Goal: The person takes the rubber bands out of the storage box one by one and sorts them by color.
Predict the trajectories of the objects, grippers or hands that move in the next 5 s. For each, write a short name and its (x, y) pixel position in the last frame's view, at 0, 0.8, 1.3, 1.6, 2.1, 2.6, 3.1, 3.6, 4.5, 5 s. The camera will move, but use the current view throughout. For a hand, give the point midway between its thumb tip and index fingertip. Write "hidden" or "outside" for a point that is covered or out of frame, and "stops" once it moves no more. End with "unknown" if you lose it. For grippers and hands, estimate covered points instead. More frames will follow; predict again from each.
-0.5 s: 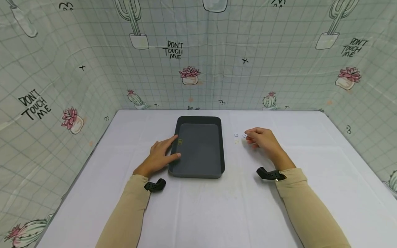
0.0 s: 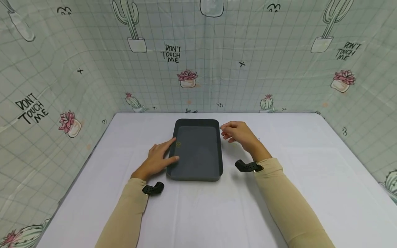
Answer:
yellow rubber band: (179, 143) (179, 143) (179, 143) (179, 143) (179, 143) (179, 143) (179, 143) (181, 141) (182, 138) (182, 134)
right hand: (222, 128) (197, 130) (188, 136) (184, 138) (182, 140) (180, 142) (181, 144) (184, 138) (184, 136) (184, 132)

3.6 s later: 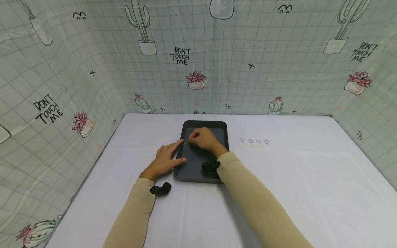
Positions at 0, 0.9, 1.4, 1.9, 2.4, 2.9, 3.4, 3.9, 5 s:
yellow rubber band: (189, 142) (189, 140) (190, 136) (197, 130) (207, 133) (222, 133) (237, 136) (252, 139) (269, 144)
right hand: (192, 140) (192, 137) (192, 134) (199, 129) (209, 130) (224, 132) (237, 132) (252, 134) (270, 138)

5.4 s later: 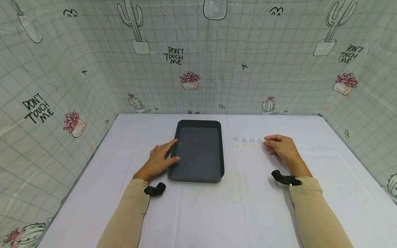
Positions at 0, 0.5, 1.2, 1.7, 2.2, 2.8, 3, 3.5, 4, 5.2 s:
right hand: (265, 140) (262, 143) (262, 144) (263, 144) (266, 143) (269, 138) (268, 137) (254, 136) (234, 133) (201, 128)

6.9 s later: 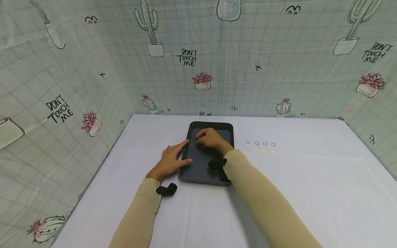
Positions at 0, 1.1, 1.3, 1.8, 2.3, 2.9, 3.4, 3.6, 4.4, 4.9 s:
yellow rubber band: (192, 145) (192, 144) (192, 145) (193, 145) (198, 137) (207, 138) (214, 138) (219, 138) (242, 139) (255, 138)
right hand: (198, 139) (193, 143) (194, 144) (194, 144) (199, 135) (207, 136) (214, 135) (220, 135) (243, 135) (256, 134)

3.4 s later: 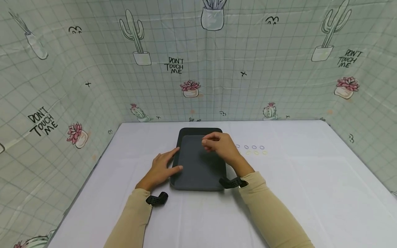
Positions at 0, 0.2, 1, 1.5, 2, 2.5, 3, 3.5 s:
yellow rubber band: (203, 143) (208, 143) (230, 143) (243, 142) (259, 143) (265, 142) (270, 147) (271, 152)
right hand: (204, 140) (209, 140) (231, 139) (244, 138) (258, 138) (266, 138) (270, 143) (272, 147)

